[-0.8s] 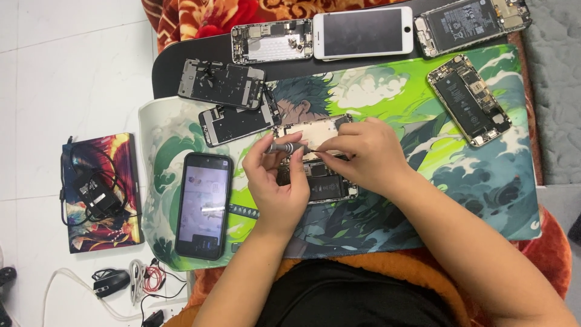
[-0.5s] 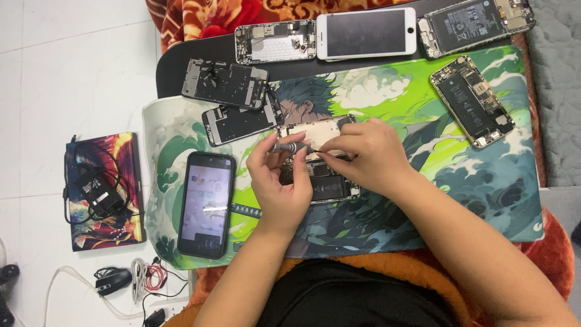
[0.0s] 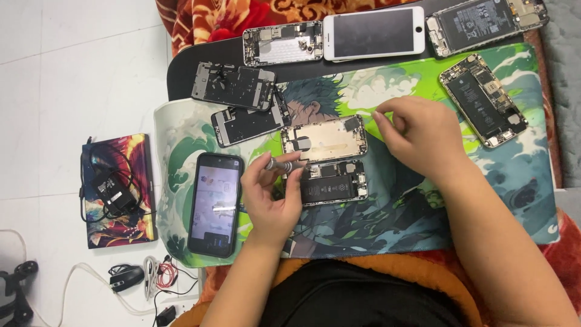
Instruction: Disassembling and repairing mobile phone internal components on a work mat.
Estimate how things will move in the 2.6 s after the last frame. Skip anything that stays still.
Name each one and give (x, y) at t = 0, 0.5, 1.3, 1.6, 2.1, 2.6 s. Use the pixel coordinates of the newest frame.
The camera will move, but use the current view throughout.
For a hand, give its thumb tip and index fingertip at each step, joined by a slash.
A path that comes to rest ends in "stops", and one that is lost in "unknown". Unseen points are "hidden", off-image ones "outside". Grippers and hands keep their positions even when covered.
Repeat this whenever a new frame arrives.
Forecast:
small gray precision screwdriver: (285, 166) (282, 167) (263, 191) (266, 192) (283, 196) (282, 192)
left hand: (299, 170)/(268, 153) (294, 171)/(263, 156) (278, 195)/(249, 184) (280, 196)/(252, 184) (289, 198)/(275, 196) (288, 196)/(275, 188)
right hand: (382, 119)/(377, 117) (375, 130)/(378, 119) (371, 129)/(378, 121) (370, 129)/(377, 120) (371, 128)/(377, 121) (375, 130)/(381, 111)

